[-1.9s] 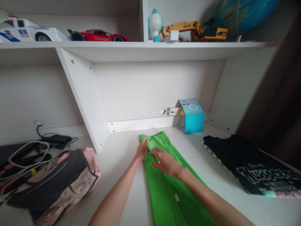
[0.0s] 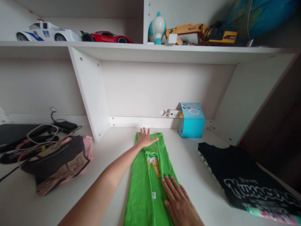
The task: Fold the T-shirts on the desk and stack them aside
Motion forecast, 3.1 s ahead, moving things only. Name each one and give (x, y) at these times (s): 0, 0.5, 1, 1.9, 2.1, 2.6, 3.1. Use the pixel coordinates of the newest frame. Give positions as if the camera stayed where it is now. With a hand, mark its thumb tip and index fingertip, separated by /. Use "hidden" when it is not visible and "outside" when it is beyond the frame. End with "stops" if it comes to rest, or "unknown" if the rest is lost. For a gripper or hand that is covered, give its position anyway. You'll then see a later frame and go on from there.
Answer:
green T-shirt: (150, 177) (157, 195) (152, 196) (154, 162) (154, 154) (156, 179) (163, 183)
left hand: (158, 140)/(150, 130) (151, 212)/(155, 177) (139, 218)/(151, 217) (144, 142)/(143, 141) (143, 135)/(144, 132) (142, 187)/(151, 168) (145, 172)/(148, 166)
right hand: (166, 200)/(162, 182) outside/(175, 219) unknown

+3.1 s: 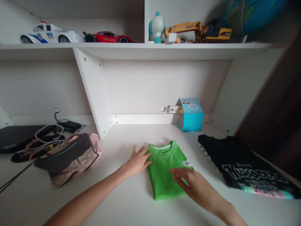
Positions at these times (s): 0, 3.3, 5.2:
green T-shirt: (168, 168) (238, 160) (238, 160)
dark gray T-shirt: (67, 157) (67, 155) (172, 170)
left hand: (151, 163)/(153, 158) (74, 127)/(75, 127) (163, 208)/(178, 204)
right hand: (177, 176)/(171, 171) (178, 144)/(176, 142) (213, 224)/(194, 197)

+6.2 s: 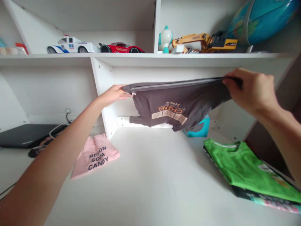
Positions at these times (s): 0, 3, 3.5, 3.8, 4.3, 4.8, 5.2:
dark gray T-shirt: (175, 104) (169, 187) stops
right hand: (223, 80)/(225, 79) outside unknown

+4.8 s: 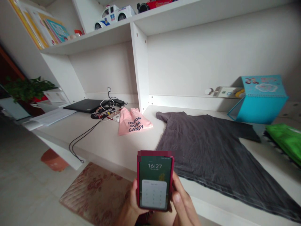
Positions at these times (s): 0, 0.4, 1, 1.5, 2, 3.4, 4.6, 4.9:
right hand: (172, 197)/(168, 173) (165, 199)/(169, 168) (153, 200)/(171, 168) (159, 206)/(169, 167) (157, 207)/(168, 167) (158, 208)/(167, 169) (161, 195)/(164, 167) (161, 204)/(165, 169)

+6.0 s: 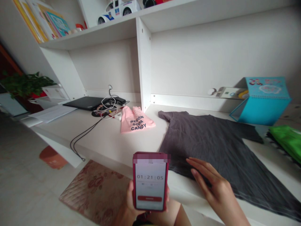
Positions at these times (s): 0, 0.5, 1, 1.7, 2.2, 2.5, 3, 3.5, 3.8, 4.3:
smartphone in a red case: (150, 182) (151, 181) (153, 182) (153, 181) (154, 181) (153, 181) (153, 182) (153, 182) (149, 183) (101, 196)
left hand: (130, 182)/(163, 181) (133, 181)/(165, 180) (134, 180)/(165, 179) (136, 179)/(157, 176) (136, 178)/(159, 177) (137, 179)/(159, 176) (137, 180)/(158, 176) (135, 180)/(159, 176) (131, 182)/(158, 180) (80, 205)/(111, 185)
right hand: (194, 172)/(187, 162) (193, 173)/(185, 163) (178, 171)/(175, 154) (169, 166)/(165, 154) (170, 164)/(165, 153) (170, 165)/(164, 154) (168, 166)/(164, 154) (169, 166)/(164, 153) (167, 166)/(160, 151) (185, 162)/(179, 158)

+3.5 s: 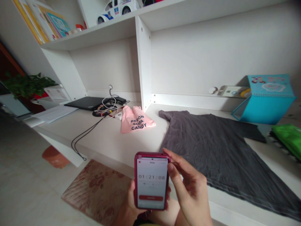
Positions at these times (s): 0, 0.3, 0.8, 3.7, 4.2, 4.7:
dark gray T-shirt: (216, 150) (216, 150) (216, 150) (216, 150) (216, 150) (197, 150)
smartphone in a red case: (152, 181) (148, 183) (101, 195) hidden hidden hidden
left hand: (134, 180)/(159, 176) (130, 182)/(157, 180) (81, 204)/(111, 185) unknown
right hand: (168, 166)/(163, 153) (166, 166)/(160, 151) (185, 162)/(179, 158) (191, 153)/(185, 143) (196, 165)/(192, 144) (236, 125)/(239, 121)

